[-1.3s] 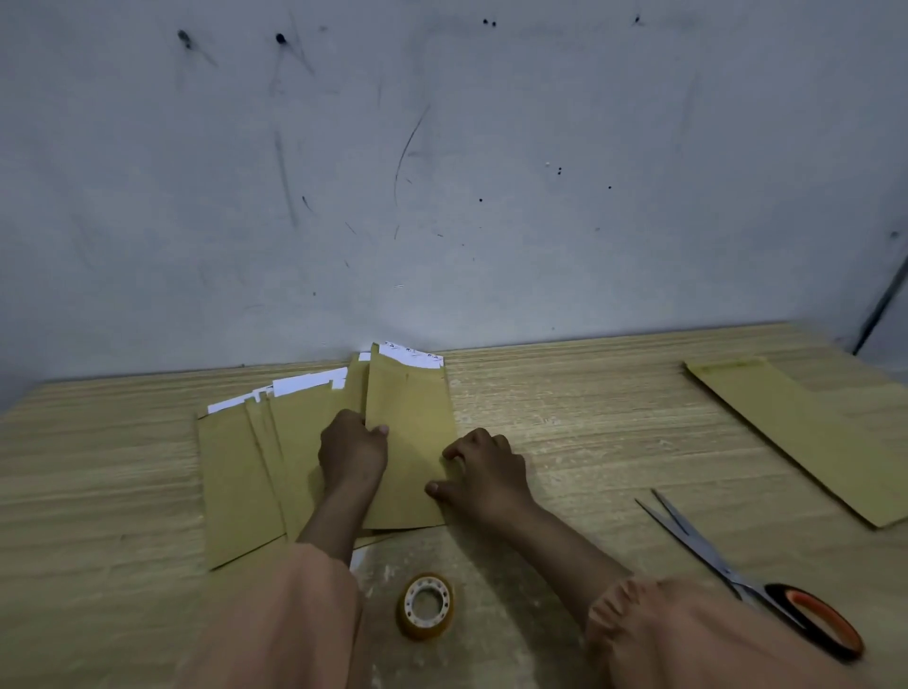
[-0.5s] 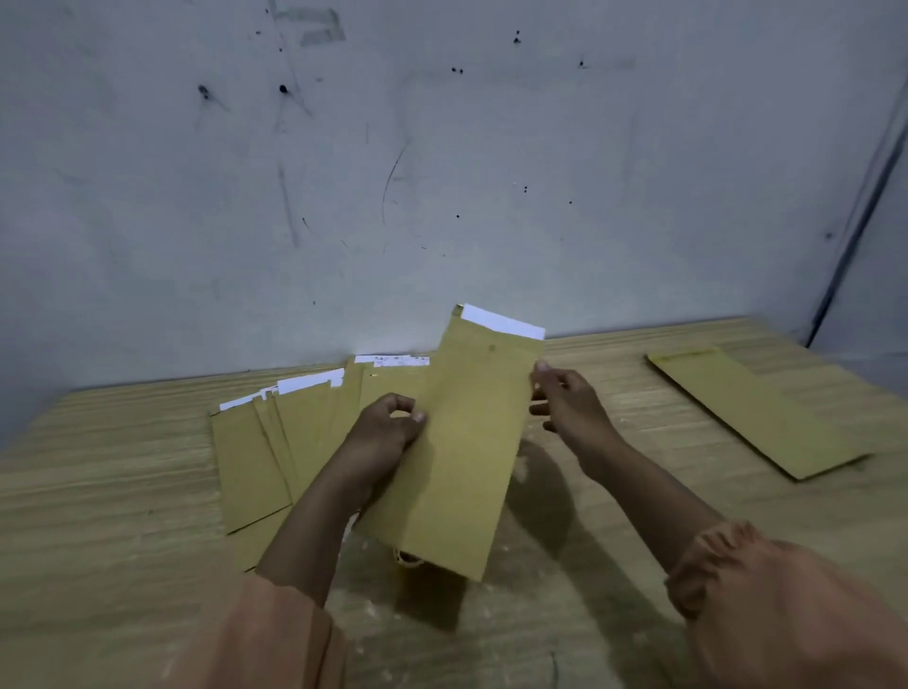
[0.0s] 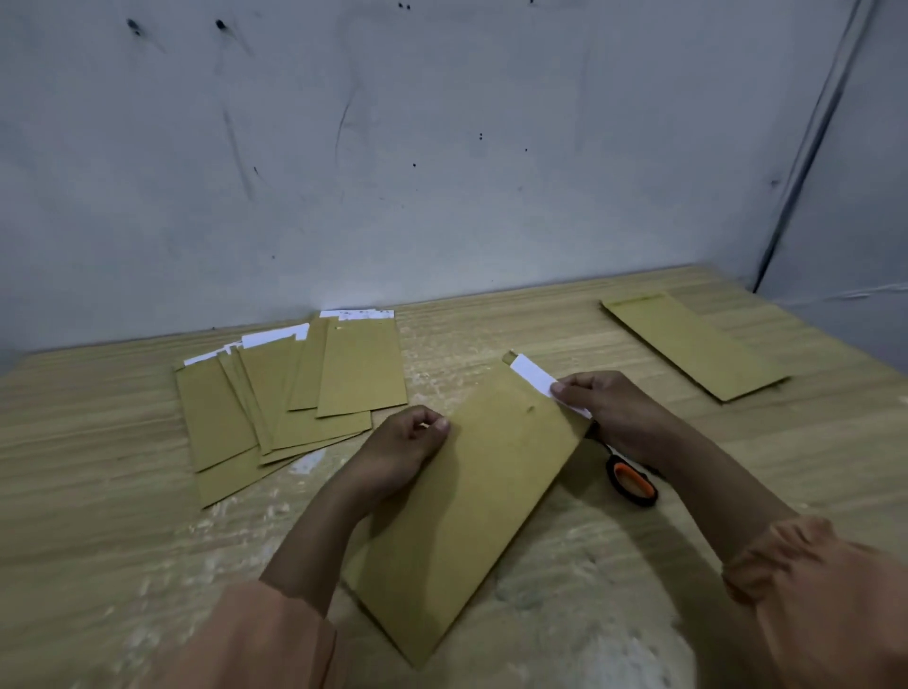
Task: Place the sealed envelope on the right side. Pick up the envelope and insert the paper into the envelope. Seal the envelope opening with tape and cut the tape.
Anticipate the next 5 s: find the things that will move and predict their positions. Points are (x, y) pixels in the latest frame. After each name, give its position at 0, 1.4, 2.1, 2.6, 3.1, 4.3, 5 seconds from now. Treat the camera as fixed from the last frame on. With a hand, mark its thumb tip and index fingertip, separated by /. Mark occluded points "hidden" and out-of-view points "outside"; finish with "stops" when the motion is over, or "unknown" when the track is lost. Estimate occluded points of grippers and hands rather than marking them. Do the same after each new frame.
brown envelope: (465, 500) (457, 531) (496, 554) (509, 559) (512, 568) (510, 542) (510, 542)
roll of clear yellowish tape: (369, 475) (369, 475) (369, 475) (369, 475) (377, 469) (445, 406) (465, 408)
left hand: (448, 415)/(454, 433) (462, 405)/(454, 431) (479, 433)/(487, 387) (481, 435)/(491, 417) (395, 452)/(378, 422) (456, 399)/(450, 392) (486, 399)/(468, 404)
right hand: (547, 387)/(539, 399) (517, 408)/(511, 398) (518, 419)/(507, 418) (511, 429)/(497, 419) (487, 440)/(474, 422) (486, 401)/(489, 372) (506, 392)/(510, 402)

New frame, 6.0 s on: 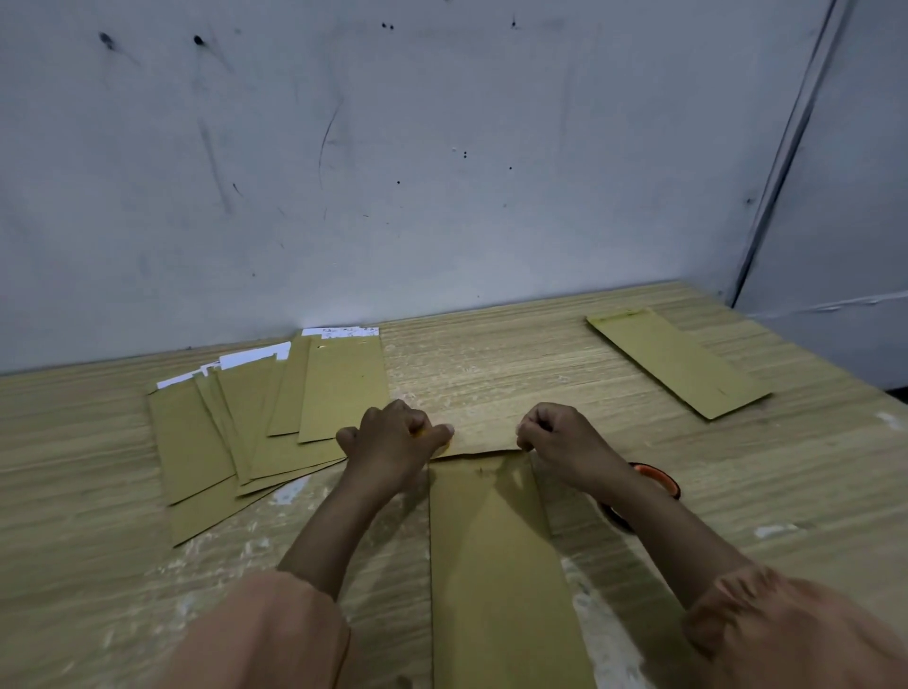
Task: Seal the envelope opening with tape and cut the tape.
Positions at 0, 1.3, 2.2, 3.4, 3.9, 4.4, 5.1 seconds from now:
left hand: (447, 417)/(427, 449) (449, 427)/(444, 435) (451, 440)/(436, 440) (439, 438)/(437, 437) (438, 440)/(433, 433) (460, 440)/(436, 446) (433, 437)/(421, 439)
right hand: (517, 422)/(520, 439) (517, 434)/(519, 448) (511, 444)/(534, 452) (515, 448)/(530, 444) (533, 439)/(557, 432) (454, 446)/(460, 443) (447, 456)/(463, 446)

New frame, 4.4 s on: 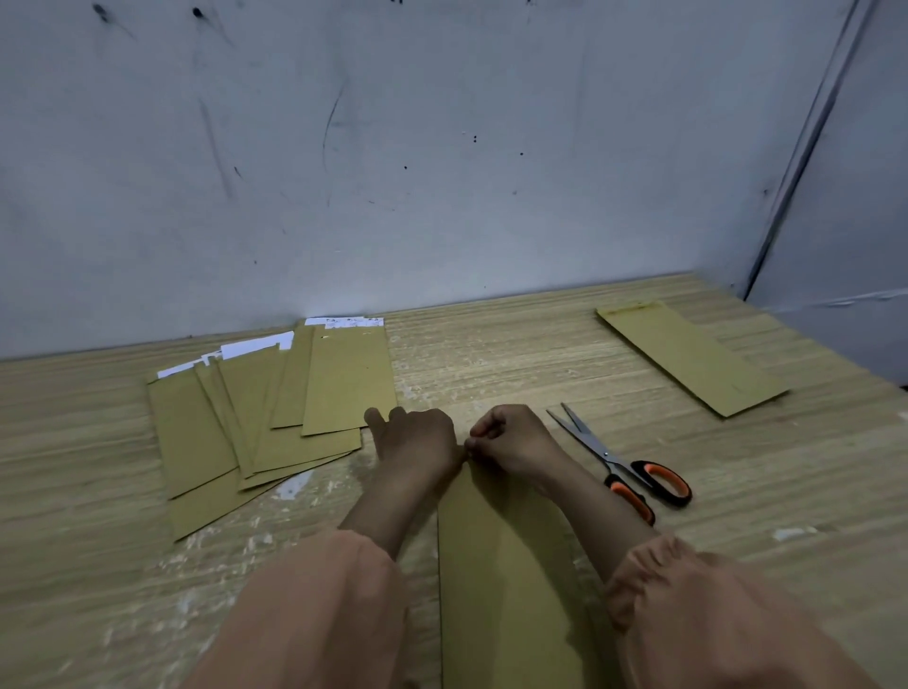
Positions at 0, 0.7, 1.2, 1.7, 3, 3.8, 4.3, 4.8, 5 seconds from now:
brown envelope: (514, 568) (511, 564) (515, 567) (535, 567) (536, 566) (552, 566) (558, 577) stops
scissors with black and orange handles: (619, 465) (619, 465) (619, 465) (619, 465) (619, 465) (619, 465) (622, 469) (536, 483) (512, 505)
left hand: (468, 436)/(443, 441) (440, 432)/(427, 433) (443, 436)/(421, 433) (423, 444)/(408, 447) (419, 441)/(404, 460) (419, 446)/(410, 467) (426, 439)/(419, 459) (419, 438)/(408, 458) (419, 433)/(407, 454)
right hand: (462, 441)/(468, 439) (455, 452)/(472, 441) (445, 451)/(471, 441) (446, 457)/(470, 439) (436, 454)/(467, 440) (504, 435)/(506, 436) (612, 473)/(636, 463) (538, 487)/(539, 466) (501, 514)/(502, 528)

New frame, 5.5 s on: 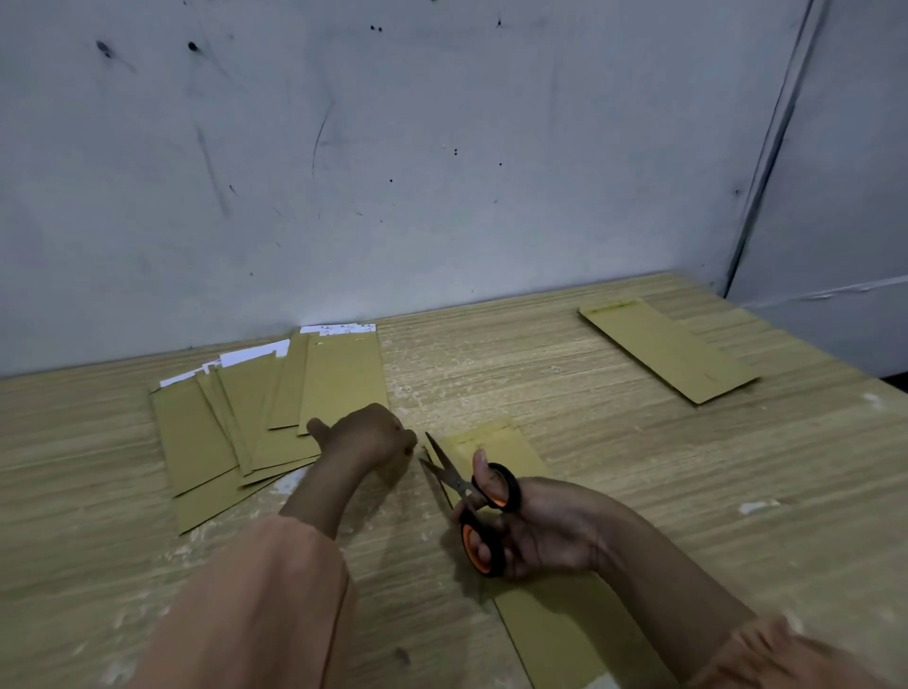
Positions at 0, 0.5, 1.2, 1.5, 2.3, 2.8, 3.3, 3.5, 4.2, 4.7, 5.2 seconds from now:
brown envelope: (539, 557) (539, 557) (539, 557) (539, 557) (539, 557) (539, 557) (539, 557) (531, 545) (538, 528) (519, 504) (510, 498)
roll of clear yellowish tape: hidden hidden hidden (373, 471) (363, 491) hidden hidden hidden (345, 488) stops
scissors with black and orange handles: (472, 500) (462, 496) (461, 496) (454, 497) (444, 498) (443, 496) (436, 483) (470, 480) (590, 436) (605, 432) (605, 432)
left hand: (405, 426)/(395, 448) (409, 432)/(398, 453) (399, 429)/(389, 441) (396, 450)/(391, 453) (388, 460)/(379, 439) (404, 442)/(412, 436) (410, 431)/(426, 436) (413, 426)/(425, 428) (436, 433)/(434, 428) (434, 396)/(439, 393) (432, 383)/(444, 381)
right hand: (468, 450)/(457, 522) (447, 448)/(446, 507) (442, 453)/(444, 506) (442, 453)/(441, 508) (439, 455)/(439, 511) (442, 441)/(441, 510) (450, 437)/(444, 512) (466, 459)/(482, 506) (597, 477)/(617, 427) (509, 381)/(509, 391) (521, 372)/(520, 373)

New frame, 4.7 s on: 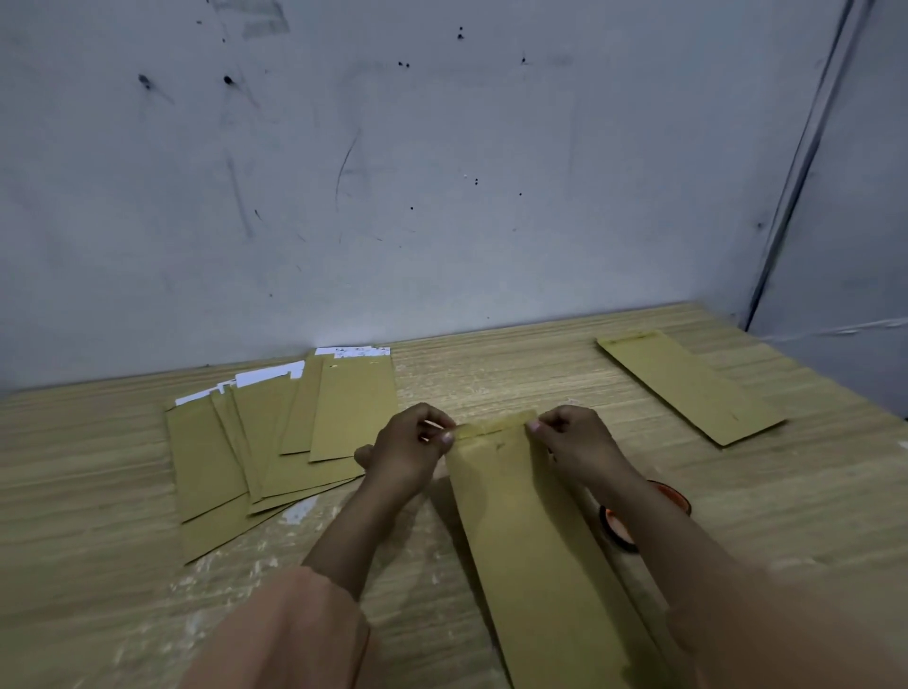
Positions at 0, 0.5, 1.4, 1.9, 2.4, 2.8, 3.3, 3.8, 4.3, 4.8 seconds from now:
brown envelope: (536, 551) (526, 544) (524, 546) (523, 541) (522, 542) (543, 532) (541, 530) (541, 523) (584, 478) (677, 414)
left hand: (449, 429)/(454, 426) (447, 415)/(460, 415) (445, 407)/(451, 410) (455, 410)/(448, 419) (452, 405)/(460, 420) (471, 401)/(488, 420) (516, 406)/(514, 420) (502, 397)/(506, 410) (506, 365)/(515, 377) (607, 391)/(586, 374)
right hand: (526, 415)/(525, 425) (538, 407)/(537, 408) (542, 402)/(530, 410) (548, 402)/(537, 409) (547, 399)/(534, 411) (516, 413)/(532, 390) (516, 414)/(531, 394) (545, 408)/(553, 386) (587, 410)/(591, 394) (685, 374)/(680, 367)

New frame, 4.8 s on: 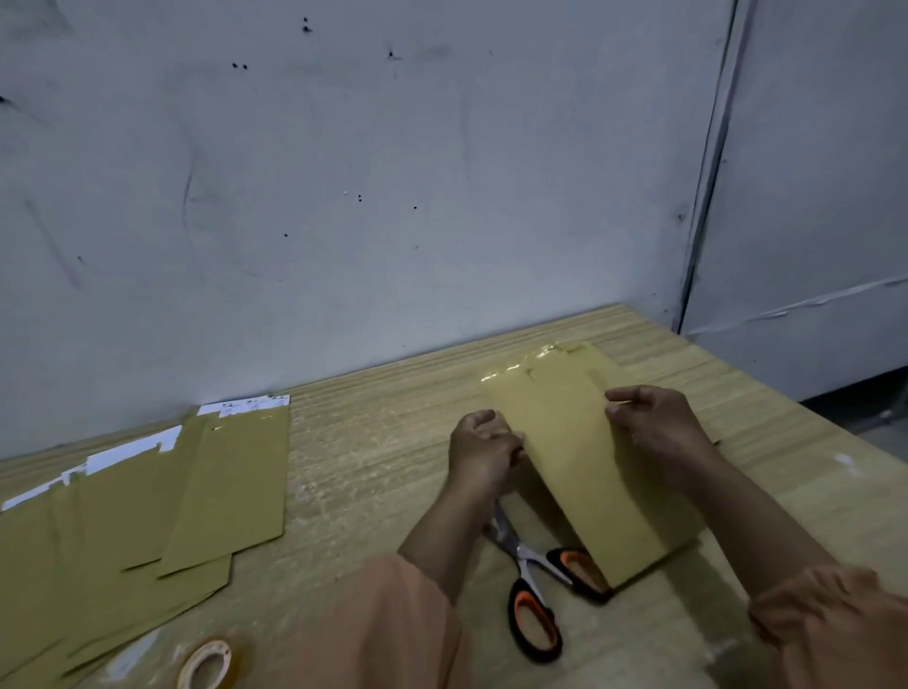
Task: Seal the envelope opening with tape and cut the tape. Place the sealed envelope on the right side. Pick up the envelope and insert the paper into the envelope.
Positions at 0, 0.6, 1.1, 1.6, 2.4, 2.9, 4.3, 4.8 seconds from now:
brown envelope: (596, 457) (612, 409) stops
brown envelope: (231, 486) (231, 486) (231, 486) (237, 476) (255, 528) outside outside outside
white paper with printed marks: (253, 405) (253, 405) (253, 405) (253, 405) (357, 382) (435, 490) hidden hidden
left hand: (519, 434)/(499, 412) (566, 400)/(574, 403) (371, 431)/(372, 432) (253, 486)/(186, 468) (223, 492)/(231, 483) (255, 594)/(268, 609) (348, 585)/(344, 627) (364, 572)/(365, 615)
right hand: (605, 403)/(601, 393) (628, 375)/(630, 367) (465, 407)/(468, 396) (321, 489)/(329, 474) (390, 403)/(394, 413) (408, 520)/(394, 526) (418, 612)/(393, 565) (425, 618)/(397, 569)

